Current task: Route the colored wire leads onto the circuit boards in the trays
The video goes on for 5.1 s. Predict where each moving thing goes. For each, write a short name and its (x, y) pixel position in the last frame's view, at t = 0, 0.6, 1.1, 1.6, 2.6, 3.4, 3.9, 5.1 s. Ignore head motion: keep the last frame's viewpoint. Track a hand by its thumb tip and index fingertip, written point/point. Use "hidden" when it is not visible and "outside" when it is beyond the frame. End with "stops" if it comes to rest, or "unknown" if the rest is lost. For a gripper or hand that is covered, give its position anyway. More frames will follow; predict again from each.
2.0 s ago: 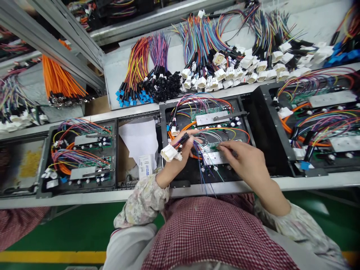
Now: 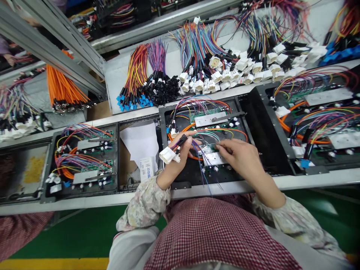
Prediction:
right hand: (219, 147)/(217, 147) (219, 147)/(216, 147) (222, 158)/(224, 157) (237, 145)/(234, 144) (208, 147)/(206, 147) (202, 149)/(201, 151) (208, 158)/(211, 164) (223, 146)/(221, 144)

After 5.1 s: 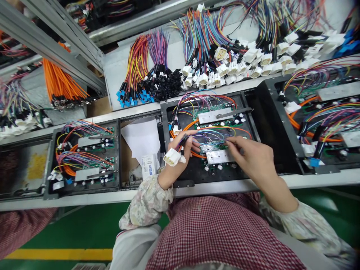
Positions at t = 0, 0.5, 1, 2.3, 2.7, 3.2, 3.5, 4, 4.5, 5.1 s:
wire harness with white connectors: (180, 146) (180, 146) (179, 143) (193, 137) (192, 134) (200, 133) stops
purple wire harness with black connectors: hidden hidden hidden hidden hidden hidden (154, 59) (213, 176) (200, 150) (190, 145)
left hand: (193, 137)/(197, 133) (194, 137)/(197, 132) (194, 137)/(199, 132) (180, 144)/(193, 133) (180, 142)/(190, 133) (154, 72)/(153, 73) (160, 62)/(163, 63) (203, 164)/(209, 185) (209, 153)/(211, 148) (197, 147)/(202, 145)
right hand: (228, 144)/(225, 141) (241, 140)/(238, 136) (234, 142)/(232, 143) (238, 137)/(237, 136) (237, 140)/(235, 138) (249, 149)/(240, 143) (264, 144)/(257, 133) (233, 183)/(219, 182) (223, 165)/(217, 168) (227, 151)/(226, 151)

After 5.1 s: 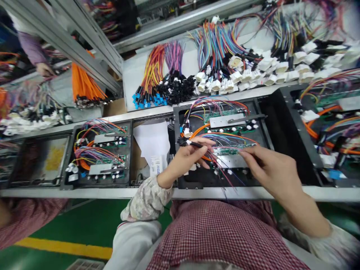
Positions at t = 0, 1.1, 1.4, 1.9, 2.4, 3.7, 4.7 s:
left hand: (211, 149)/(215, 148) (207, 146)/(211, 146) (203, 142)/(207, 144) (204, 141)/(209, 141) stops
right hand: (240, 156)/(239, 156) (230, 157)/(229, 151) (228, 161)/(231, 162) (227, 152)/(224, 151) (226, 161)/(227, 162) (237, 152)/(236, 152) (238, 153)/(235, 152)

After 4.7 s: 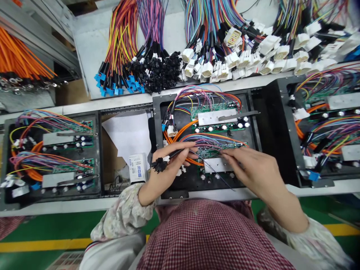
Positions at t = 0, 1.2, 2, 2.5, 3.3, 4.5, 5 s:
purple wire harness with black connectors: (183, 151) (181, 151) (180, 146) (182, 150) (209, 144) (198, 175) (198, 175)
red-yellow wire harness with blue connector: hidden hidden hidden hidden hidden (111, 72) (95, 64)
left hand: (191, 150)/(197, 146) (190, 148)/(196, 146) (190, 148)/(197, 146) (189, 147)/(194, 147) (189, 151)/(197, 137) (135, 86)/(133, 76) (100, 51)/(96, 53)
right hand: (226, 158)/(222, 156) (224, 155)/(220, 156) (223, 155)/(219, 154) (219, 168)/(219, 172) (246, 151)/(240, 146) unknown

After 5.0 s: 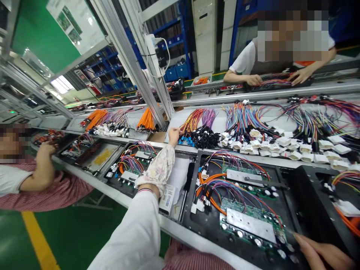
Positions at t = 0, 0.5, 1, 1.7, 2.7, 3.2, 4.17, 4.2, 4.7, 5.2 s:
red-yellow wire harness with blue connector: (181, 128) outside (229, 218) (231, 219) (194, 188) (176, 184) (162, 184) (162, 184) (161, 184) (160, 180)
left hand: (186, 125)/(183, 125) (255, 249)/(278, 259) (231, 213)/(233, 213) (236, 218)/(243, 222) (196, 190)/(198, 185) (178, 185)/(179, 180) (163, 184)/(164, 180) (163, 184)/(164, 180) (161, 185)/(163, 180) (156, 179)/(158, 174)

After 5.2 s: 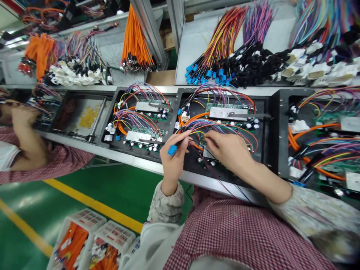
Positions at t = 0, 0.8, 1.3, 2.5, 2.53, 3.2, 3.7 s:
left hand: (189, 139)/(192, 131) (187, 136)/(189, 130) (192, 135)/(191, 130) (198, 148)/(197, 138) (203, 152)/(202, 143) (255, 188)/(248, 172) (256, 186)/(248, 172)
right hand: (207, 139)/(205, 139) (245, 166)/(251, 175) (265, 152)/(260, 153) (262, 153)/(257, 154) stops

